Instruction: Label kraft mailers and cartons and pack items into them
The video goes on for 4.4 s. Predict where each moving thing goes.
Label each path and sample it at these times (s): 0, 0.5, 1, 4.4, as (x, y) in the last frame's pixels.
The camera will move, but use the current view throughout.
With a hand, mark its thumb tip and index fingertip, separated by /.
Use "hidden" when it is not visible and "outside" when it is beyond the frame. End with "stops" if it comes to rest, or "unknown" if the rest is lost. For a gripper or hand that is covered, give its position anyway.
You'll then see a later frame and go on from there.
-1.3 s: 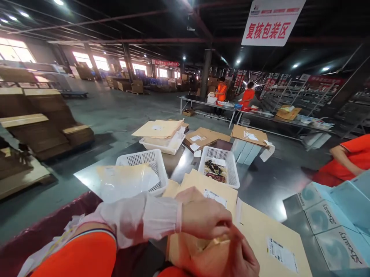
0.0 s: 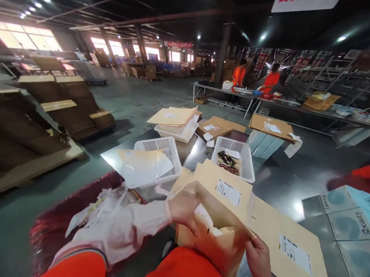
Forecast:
kraft padded mailer with shipping label: (211, 231) (221, 237) (220, 244) (226, 201)
kraft padded mailer with shipping label: (287, 242) (287, 242) (287, 242) outside
flat yellow and white item in clear plastic bag: (140, 165) (140, 165) (140, 165) outside
left hand: (201, 242)/(203, 214) (197, 207)/(194, 200) (197, 200)/(200, 204) outside/(280, 268)
right hand: (242, 234)/(238, 226) (254, 232)/(253, 231) (262, 237)/(256, 230) outside/(291, 276)

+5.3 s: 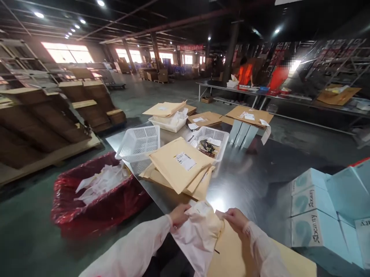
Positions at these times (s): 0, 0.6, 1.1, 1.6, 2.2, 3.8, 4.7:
kraft padded mailer with shipping label: (249, 252) (234, 264) outside (199, 266) (203, 268) (206, 235) (208, 239)
flat yellow and white item in clear plastic bag: (198, 233) hidden hidden hidden hidden (216, 247) hidden

